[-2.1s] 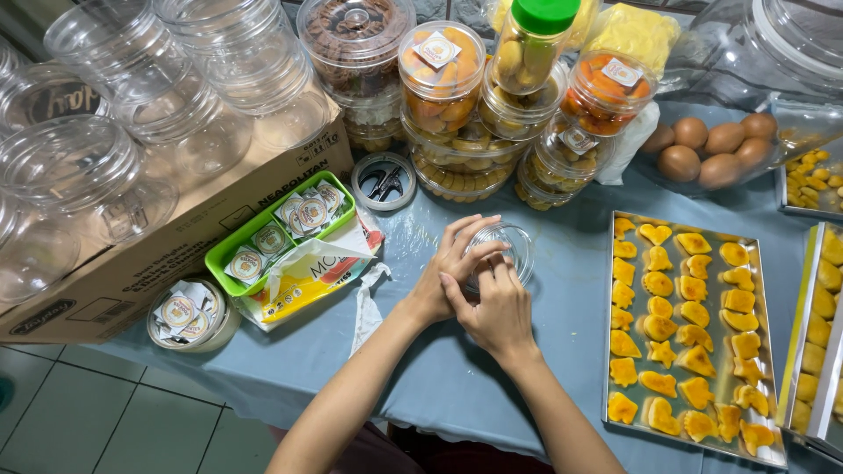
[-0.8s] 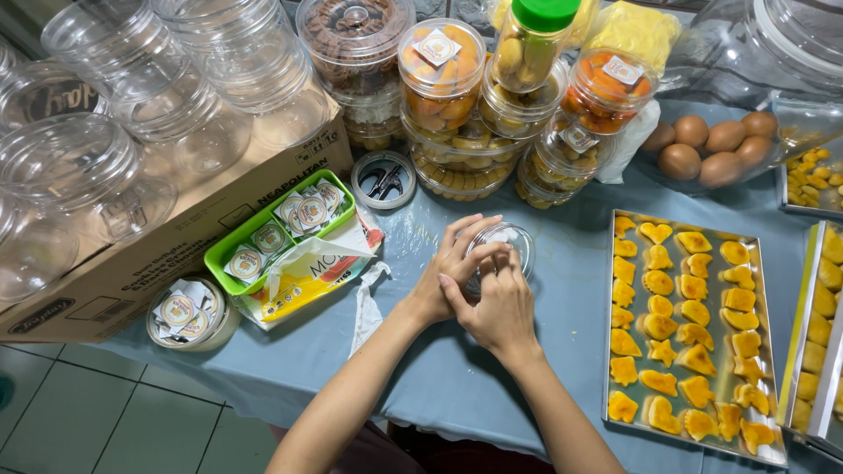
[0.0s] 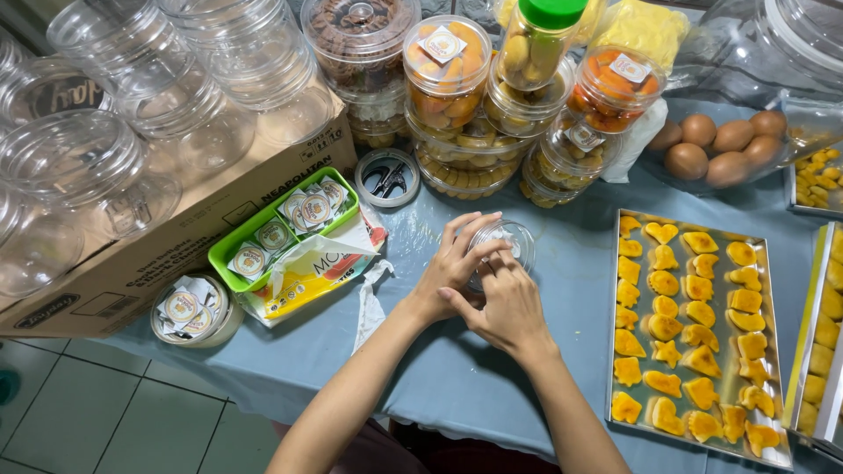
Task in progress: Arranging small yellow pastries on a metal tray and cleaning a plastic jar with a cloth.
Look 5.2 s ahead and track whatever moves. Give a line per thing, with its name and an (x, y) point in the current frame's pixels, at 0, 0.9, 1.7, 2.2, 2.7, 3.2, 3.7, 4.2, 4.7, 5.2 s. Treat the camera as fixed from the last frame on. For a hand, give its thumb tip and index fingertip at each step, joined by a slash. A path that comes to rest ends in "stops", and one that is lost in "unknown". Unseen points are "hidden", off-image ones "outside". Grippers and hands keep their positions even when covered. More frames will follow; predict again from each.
left hand: (501, 286)/(508, 244) (500, 287)/(506, 243) (494, 284)/(506, 239) (496, 285)/(508, 238) (496, 282)/(505, 238) (497, 273)/(505, 238) (500, 277)/(491, 214) (502, 283)/(489, 214) (504, 292)/(486, 216) (503, 291)/(494, 218)
right hand: (444, 291)/(478, 262) (452, 278)/(486, 259) (446, 292)/(473, 268) (448, 288)/(475, 273) (445, 285)/(472, 273) (451, 284)/(474, 284) (455, 279)/(478, 296) (449, 282)/(475, 269) (459, 274)/(481, 269) (454, 282)/(477, 265)

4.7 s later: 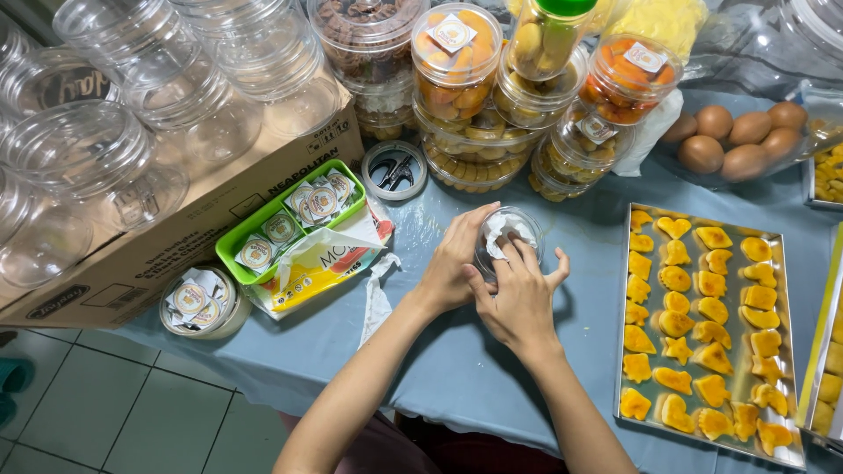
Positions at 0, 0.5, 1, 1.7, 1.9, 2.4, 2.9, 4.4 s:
right hand: (467, 268)/(490, 263) (462, 276)/(485, 260) (467, 269)/(489, 266) (474, 265)/(499, 266) (467, 278)/(491, 272) (465, 272)/(491, 269) (470, 269)/(499, 261) (461, 279)/(492, 283)

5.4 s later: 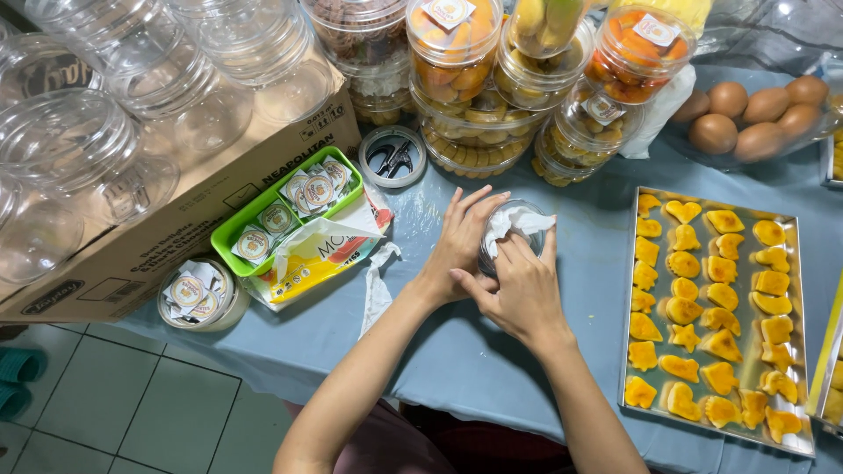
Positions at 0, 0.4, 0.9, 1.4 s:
right hand: (458, 271)/(488, 253) (478, 255)/(504, 257) (475, 260)/(500, 255) (466, 269)/(493, 262)

